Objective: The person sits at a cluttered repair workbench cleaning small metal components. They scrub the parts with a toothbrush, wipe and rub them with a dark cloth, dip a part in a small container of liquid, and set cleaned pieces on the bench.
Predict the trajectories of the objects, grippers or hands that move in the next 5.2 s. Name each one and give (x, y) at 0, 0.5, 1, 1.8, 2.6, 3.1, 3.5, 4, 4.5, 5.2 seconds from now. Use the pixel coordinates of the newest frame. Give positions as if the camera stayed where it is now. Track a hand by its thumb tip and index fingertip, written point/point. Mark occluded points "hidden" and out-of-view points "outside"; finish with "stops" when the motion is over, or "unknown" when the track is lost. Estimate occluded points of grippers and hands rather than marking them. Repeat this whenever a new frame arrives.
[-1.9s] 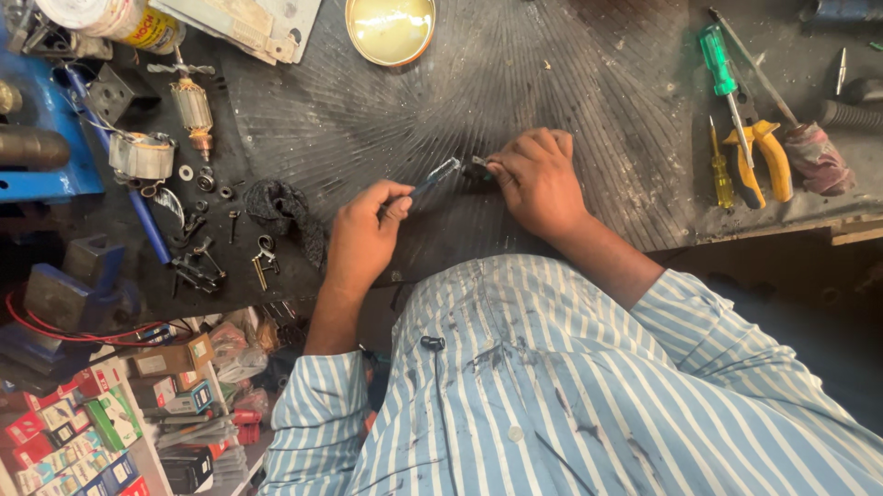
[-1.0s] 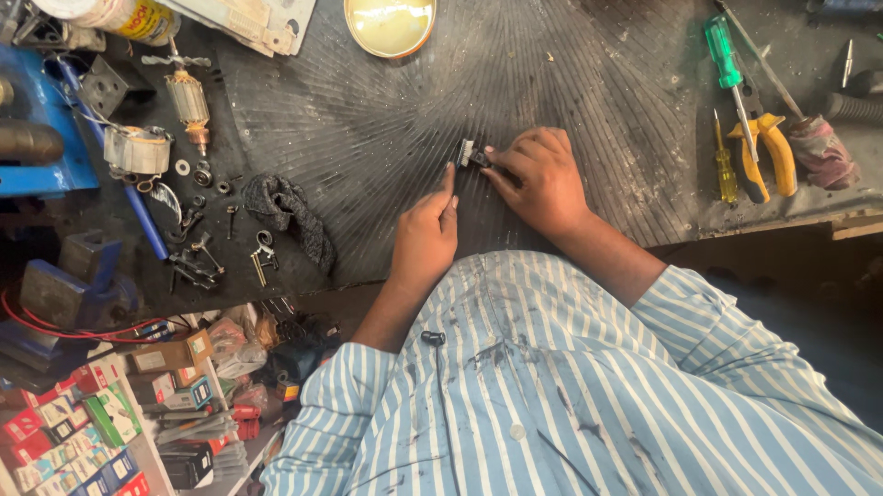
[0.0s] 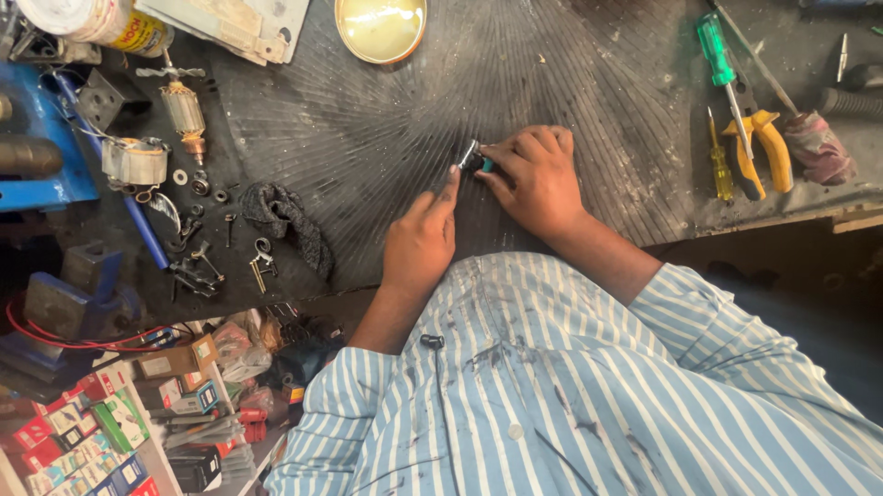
blue toothbrush: (455, 176) (462, 179) (460, 187) (455, 175) (455, 180) (434, 174) (450, 182) (458, 189) (463, 181) (434, 199)
small black and green switch: (479, 163) (489, 160) (487, 161) (490, 165) (493, 167) (507, 187) (513, 186) (487, 169) (488, 174) (505, 166)
left hand: (449, 212)/(456, 169) (448, 216)/(459, 176) (448, 215)/(462, 177) (448, 215)/(458, 173) (451, 218)/(463, 177) (436, 205)/(428, 166) (449, 206)/(448, 168) (451, 220)/(459, 178) (454, 220)/(462, 176) (425, 234)/(442, 194)
right hand: (482, 177)/(484, 149) (487, 174)/(488, 148) (489, 177)/(489, 151) (493, 176)/(499, 122) (492, 180)/(490, 136) (474, 201)/(480, 144) (533, 192)/(511, 167) (485, 193)/(496, 164) (484, 189)/(496, 163) (503, 185)/(515, 159)

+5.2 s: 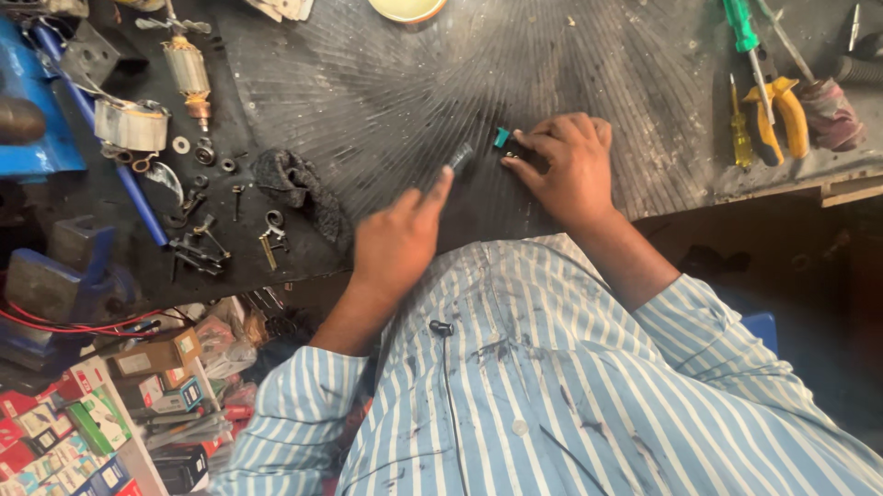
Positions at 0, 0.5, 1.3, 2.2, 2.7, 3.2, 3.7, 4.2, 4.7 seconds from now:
blue toothbrush: (448, 172) (425, 164) stops
small black and green switch: (510, 145) (505, 174) (495, 198) (508, 194) (532, 235) (535, 212) (503, 212) hidden hidden
dark grey cloth: (299, 192) (304, 183) (354, 200) (400, 214) (406, 282) (479, 205) (480, 204) (506, 204) (518, 214)
left hand: (429, 215)/(447, 173) (331, 182)/(297, 164) (340, 184)/(404, 169) (405, 252)/(400, 229) (339, 224)/(373, 220) (478, 204)/(480, 198) (469, 217)/(478, 190) (477, 208)/(484, 207) (500, 220)/(495, 203)
right hand: (507, 164)/(520, 137) (501, 198)/(512, 163) (491, 223)/(502, 191) (502, 224)/(512, 193) (543, 262)/(530, 222) (543, 238)/(543, 201) (519, 235)/(523, 198) (501, 253)/(508, 215) (533, 182)/(495, 180)

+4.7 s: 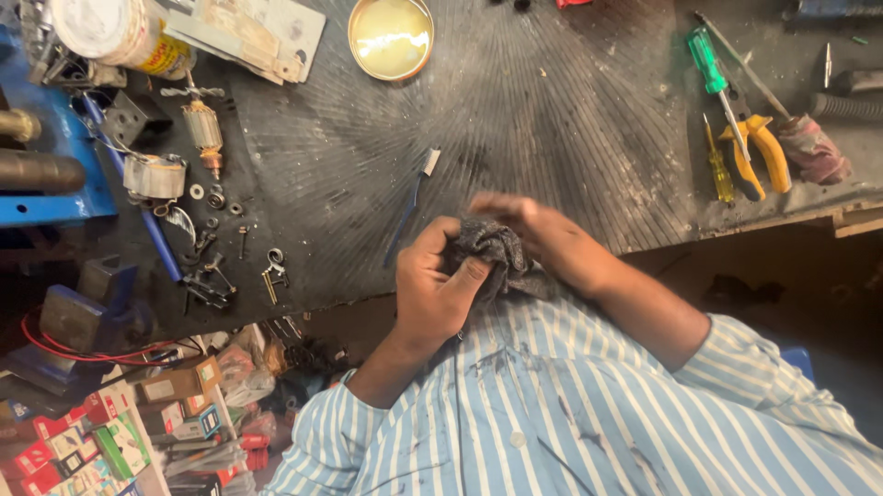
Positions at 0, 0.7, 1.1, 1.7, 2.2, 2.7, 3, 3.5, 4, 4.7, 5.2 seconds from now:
small black and green switch: hidden hidden hidden hidden hidden hidden hidden hidden hidden (497, 248) (503, 119)
dark grey cloth: (493, 252) (504, 247) (524, 269) (519, 242) (511, 232) (492, 236) (493, 250) (488, 261) (497, 230) (434, 241) (481, 238)
left hand: (488, 256)/(485, 238) (492, 264)/(489, 235) (511, 286)/(499, 261) (515, 268)/(510, 252) (496, 247)/(487, 234) (477, 238)/(470, 236) (469, 241)/(464, 240) (469, 268)/(475, 255) (472, 243)/(467, 232) (378, 218)/(413, 211) (469, 227)/(463, 225)
right hand: (522, 219)/(488, 216) (526, 267)/(497, 240) (544, 263)/(512, 256) (533, 244)/(524, 233) (514, 227)/(523, 224) (503, 236)/(511, 231) (493, 255)/(507, 254) (510, 258)/(508, 254) (526, 237)/(535, 197) (517, 258)/(509, 234) (505, 251)/(505, 228)

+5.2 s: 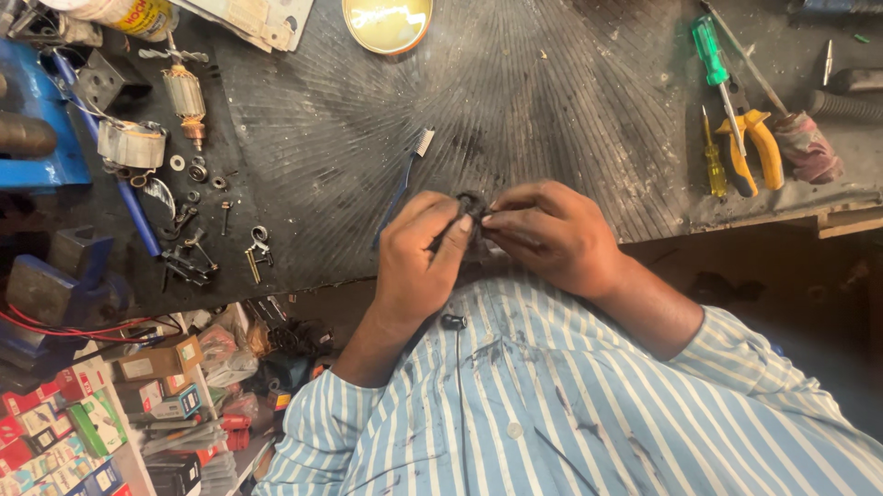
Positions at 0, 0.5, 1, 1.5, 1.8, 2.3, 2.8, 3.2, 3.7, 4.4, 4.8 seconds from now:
blue toothbrush: (404, 183) (404, 183) (404, 183) (404, 183) (404, 183) (404, 183) (404, 183) (404, 183) (405, 189) (447, 190) (438, 187)
small black and green switch: (499, 102) (507, 2) outside outside outside stops
dark grey cloth: (472, 225) (376, 233) (306, 306) (355, 287) (395, 267) (305, 298) (357, 265) (340, 270) (290, 208) stops
small metal ring: (259, 234) (259, 234) (259, 234) (259, 234) (259, 234) (259, 234) (259, 234) (303, 205) (474, 198) (489, 175) (482, 175)
left hand: (460, 213)/(454, 210) (325, 236)/(345, 211) (308, 285)/(321, 256) (354, 275)/(353, 255) (409, 245)/(417, 226) (378, 247)/(410, 217) (403, 266)/(400, 250) (378, 269)/(372, 254) (417, 209)/(406, 193) (444, 202)/(450, 171) (437, 204)/(442, 177)
right hand: (496, 238)/(496, 215) (513, 28)/(533, 1) (492, 6)/outside (463, 39)/(478, 12) (429, 226)/(413, 197) (412, 287)/(380, 248) (384, 196)/(383, 174) (360, 199)/(347, 176) (511, 197)/(509, 190) (500, 188)/(495, 180) (495, 195)/(491, 185)

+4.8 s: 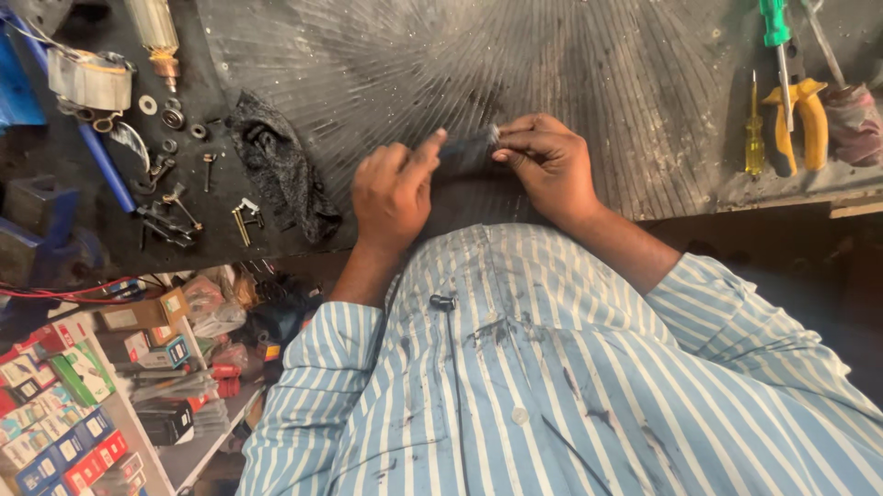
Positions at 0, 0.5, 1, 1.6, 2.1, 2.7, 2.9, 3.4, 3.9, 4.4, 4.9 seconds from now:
blue toothbrush: (448, 149) (458, 163) (451, 150) (454, 159) (470, 160) (465, 148) (465, 151) (460, 169) (448, 155) stops
small metal ring: (494, 136) (494, 142) (493, 148) (499, 146) (514, 144) (509, 134) (509, 132) (499, 141) (485, 137) (485, 143) (494, 144)
left hand: (440, 163)/(447, 134) (442, 167)/(447, 141) (442, 165)/(447, 139) (442, 165)/(448, 143) (459, 165)/(467, 139) (462, 156)/(469, 135) (459, 156)/(467, 133) (453, 172)/(460, 148) (437, 168)/(444, 145) stops
right hand: (501, 156)/(498, 145) (499, 157)/(495, 149) (493, 166)/(497, 155) (498, 160)/(501, 154) (507, 159)/(519, 139) (521, 142)/(520, 135) (523, 142)/(519, 136) (505, 155)/(504, 142) (493, 157)/(485, 148) stops

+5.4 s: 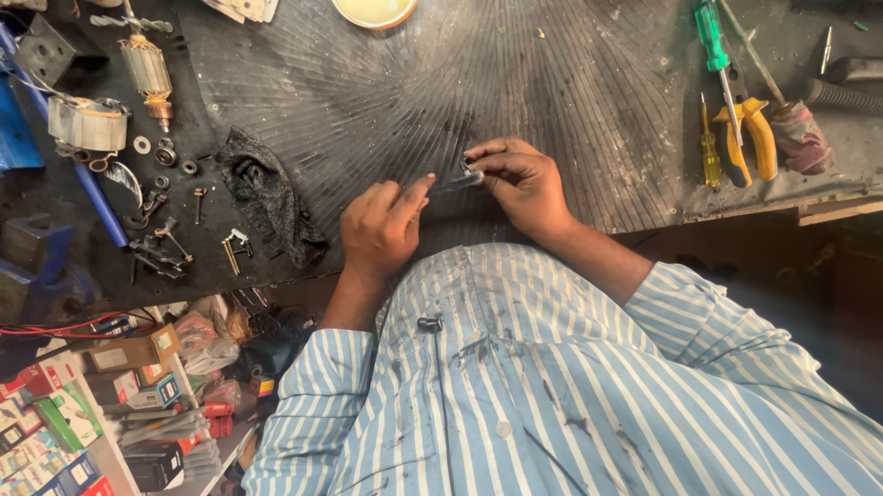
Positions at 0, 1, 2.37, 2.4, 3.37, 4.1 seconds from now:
blue toothbrush: (436, 190) (433, 183) (439, 194) (433, 186) (423, 174) (453, 175)
small metal ring: (469, 165) (474, 171) (475, 173) (474, 171) (480, 162) (494, 157)
left hand: (420, 191)/(424, 169) (424, 192)/(427, 169) (426, 194)/(428, 173) (424, 193)/(427, 173) (416, 182)/(415, 161) (436, 180)/(438, 157)
right hand: (477, 176)/(471, 169) (469, 194)/(472, 179) (474, 185)/(476, 177) (474, 185)/(476, 177) (489, 169)/(481, 163) (504, 163)/(497, 159)

